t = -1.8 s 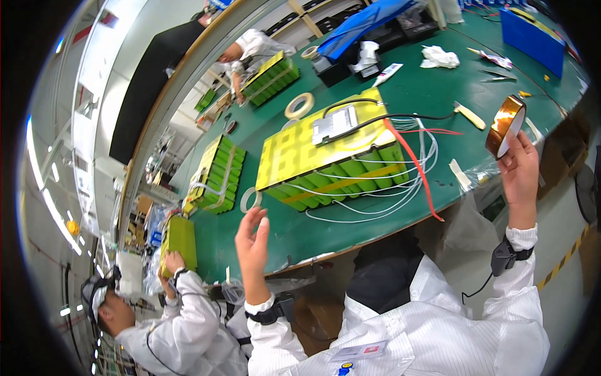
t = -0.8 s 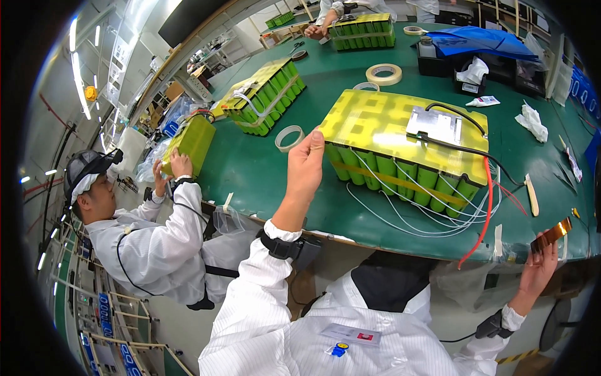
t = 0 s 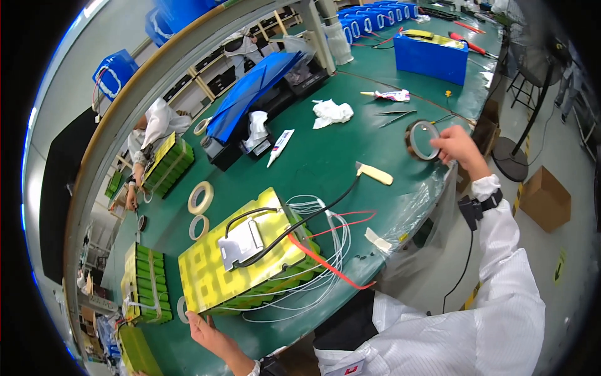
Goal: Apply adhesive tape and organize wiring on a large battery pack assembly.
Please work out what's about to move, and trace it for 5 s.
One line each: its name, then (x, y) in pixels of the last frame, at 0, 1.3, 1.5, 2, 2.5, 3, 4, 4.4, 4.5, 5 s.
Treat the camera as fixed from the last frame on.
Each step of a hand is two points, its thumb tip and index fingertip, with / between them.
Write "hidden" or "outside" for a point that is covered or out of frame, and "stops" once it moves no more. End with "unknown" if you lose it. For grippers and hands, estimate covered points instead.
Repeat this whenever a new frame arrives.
amber tape roll: (423, 140) (416, 153) stops
left hand: (187, 314)/(194, 304) (211, 318)/(195, 304) (213, 317)/(198, 304) (237, 343)/(228, 338) (236, 342)/(231, 337) (235, 343)/(231, 339) (229, 343)/(226, 338) (226, 344)/(222, 340) stops
right hand: (432, 139)/(436, 145) (335, 238)/(333, 233) (362, 241)/(360, 240) (377, 237)/(374, 233) (370, 241)/(368, 236) (369, 243)/(366, 241) (365, 248)/(362, 246) (361, 254)/(357, 250) stops

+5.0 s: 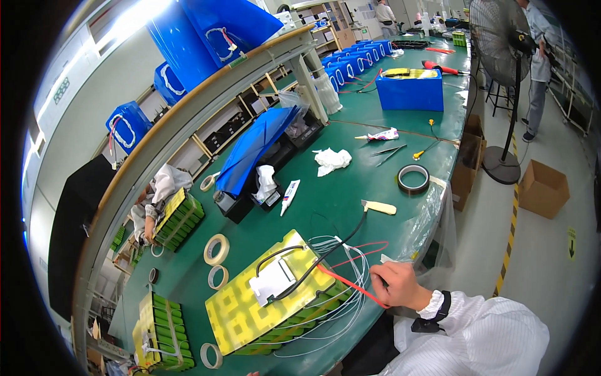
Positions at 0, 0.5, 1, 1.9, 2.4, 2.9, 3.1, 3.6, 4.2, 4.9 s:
green battery pack with yellow top: (270, 296) (270, 296) (270, 296) (274, 296) (265, 292) (251, 298) stops
white wire bundle with connector: (352, 285) (352, 285) (352, 285) (352, 285) (352, 285) (352, 285) (352, 285) (325, 347) (322, 347) (301, 346)
thick black cable: (324, 257) (324, 257) (324, 257) (324, 257) (324, 257) (324, 257) (324, 257) (265, 355) (258, 355) (274, 353)
left hand: outside/(250, 375) (253, 375)/(244, 370) (251, 359)/(230, 352) (240, 328)/(228, 337) (198, 289)/(211, 280) (184, 287)/(186, 283) (185, 349)/(175, 339) (321, 369)/(309, 366) (312, 369)/(308, 367) outside
right hand: (376, 275)/(374, 272) (373, 276)/(370, 272) (346, 209)/(340, 205) (300, 226)/(295, 224) (314, 279)/(317, 270) (337, 306)/(319, 299) (349, 289)/(337, 282) (342, 329)/(336, 324) (338, 331)/(334, 327) (316, 322)/(307, 310)

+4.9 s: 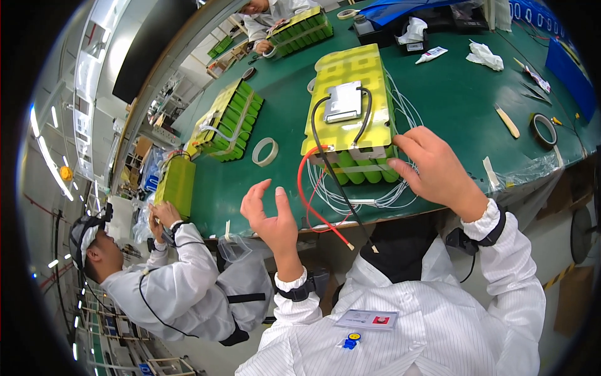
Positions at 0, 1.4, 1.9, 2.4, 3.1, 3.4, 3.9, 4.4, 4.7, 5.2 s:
white wire bundle with connector: (366, 201) (366, 201) (366, 201) (337, 175) (307, 133) (304, 131) (306, 116) (307, 115) (315, 125) (306, 117)
thick red cable: (307, 202) (307, 202) (307, 202) (249, 189) (228, 167) (243, 154) stops
thick black cable: (331, 171) (267, 169) (232, 163) (253, 160) (229, 158) stops
left hand: (280, 192)/(269, 184) (280, 200)/(275, 200) (242, 180)/(245, 181) (269, 172)/(270, 167) (241, 165)/(236, 153) (291, 178)/(270, 155) (274, 137)/(267, 129) (282, 150)/(275, 141) (285, 157)/(279, 150) (274, 146)/(270, 140)
right hand: (397, 162)/(399, 144) (320, 229)/(311, 222) (274, 173)/(255, 163) (306, 206)/(304, 191) (273, 148)/(292, 145) (275, 148)/(292, 148) (291, 148)/(293, 135) (294, 139)/(288, 118) (307, 152)/(299, 127) (314, 128)/(301, 114)

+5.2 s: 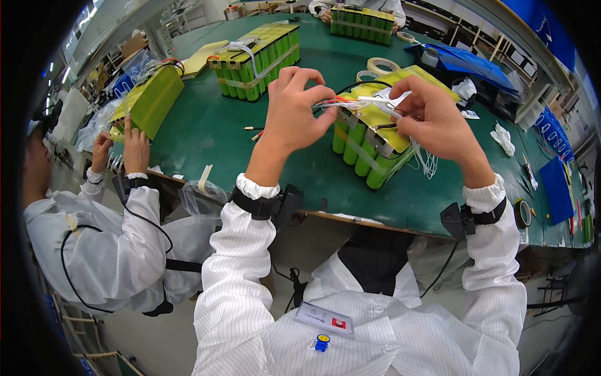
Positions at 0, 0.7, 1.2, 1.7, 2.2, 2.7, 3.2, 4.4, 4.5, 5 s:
white wire bundle with connector: (371, 102) (366, 103) (348, 116) (349, 101) (355, 106) (321, 163) (343, 187) (331, 182) stops
thick red cable: (338, 99) (338, 99) (338, 99) (338, 99) (306, 95) (299, 94) (333, 129) (424, 83) (429, 120) (310, 96)
left hand: (332, 109)/(332, 101) (328, 111)/(329, 101) (318, 127)/(319, 116) (310, 100)/(304, 84) (286, 93)/(291, 84) (286, 105)/(286, 100) (327, 118)/(328, 106) (314, 160)/(326, 153) (315, 167)/(325, 160) (315, 165)/(323, 157)
right hand: (401, 120)/(394, 100) (390, 130)/(386, 105) (365, 135)/(368, 120) (360, 110)/(369, 103) (361, 115)/(376, 110) (333, 177)/(340, 164) (348, 112)/(341, 92) (452, 81)/(440, 79) (453, 139)/(439, 116) (469, 249)/(455, 210)

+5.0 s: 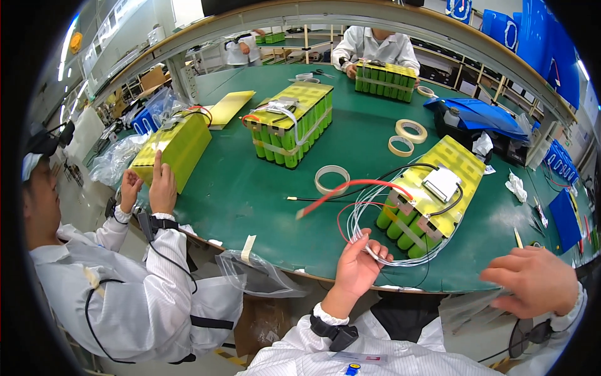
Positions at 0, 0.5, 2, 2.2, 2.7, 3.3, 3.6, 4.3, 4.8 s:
white wire bundle with connector: (372, 252) (375, 252) (369, 252) (372, 253) (364, 253) (369, 248) (373, 254) (384, 259) (383, 260)
thick red cable: (352, 183) (352, 183) (352, 183) (352, 183) (352, 183) (352, 183) (352, 183) (361, 175) (367, 118)
left hand: (361, 238)/(369, 231) (367, 241)/(374, 233) (358, 240)/(370, 234) (358, 238)/(370, 235) (355, 240)/(363, 230) (355, 232)/(362, 226) (362, 239)/(367, 227) (375, 248)/(380, 235) (373, 247)/(376, 239)
right hand: (497, 306)/(488, 279) (535, 286)/(534, 286) (486, 340)/(487, 339) (484, 345)/(485, 344) (518, 296)/(516, 285) (495, 168)/(491, 164) (449, 206)/(445, 200) (392, 191)/(382, 167) (383, 161)/(390, 163)

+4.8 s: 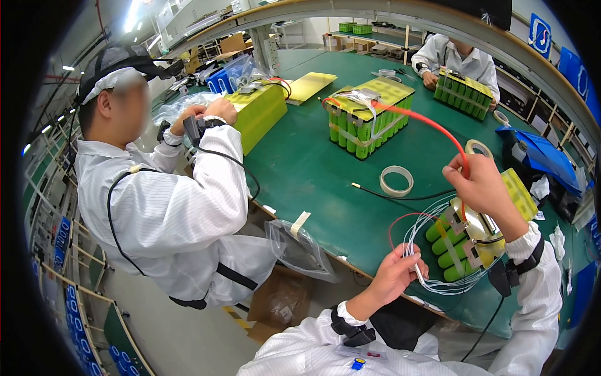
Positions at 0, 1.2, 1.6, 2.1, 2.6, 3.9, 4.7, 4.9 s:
white wire bundle with connector: (418, 271) (409, 258) (407, 275) (407, 253) (412, 266) (414, 262) (413, 253) (407, 237)
thick red cable: (441, 130) (519, 187) (489, 179) (445, 185) stops
thick black cable: (411, 198) (518, 170) (501, 169) (467, 177) stops
left hand: (413, 255)/(418, 249) (396, 235)/(414, 231) (405, 258)/(413, 250) (404, 229)/(408, 236) (414, 221)/(419, 200) (428, 226)/(430, 224) (420, 218)/(422, 211) (413, 215)/(417, 208)
right hand: (446, 175)/(452, 179) (551, 126)/(539, 143) (530, 156)/(532, 166) (529, 163)/(542, 157) (481, 198)/(480, 194) (454, 205)/(458, 197) (423, 288)/(431, 253) (411, 280)/(418, 246)

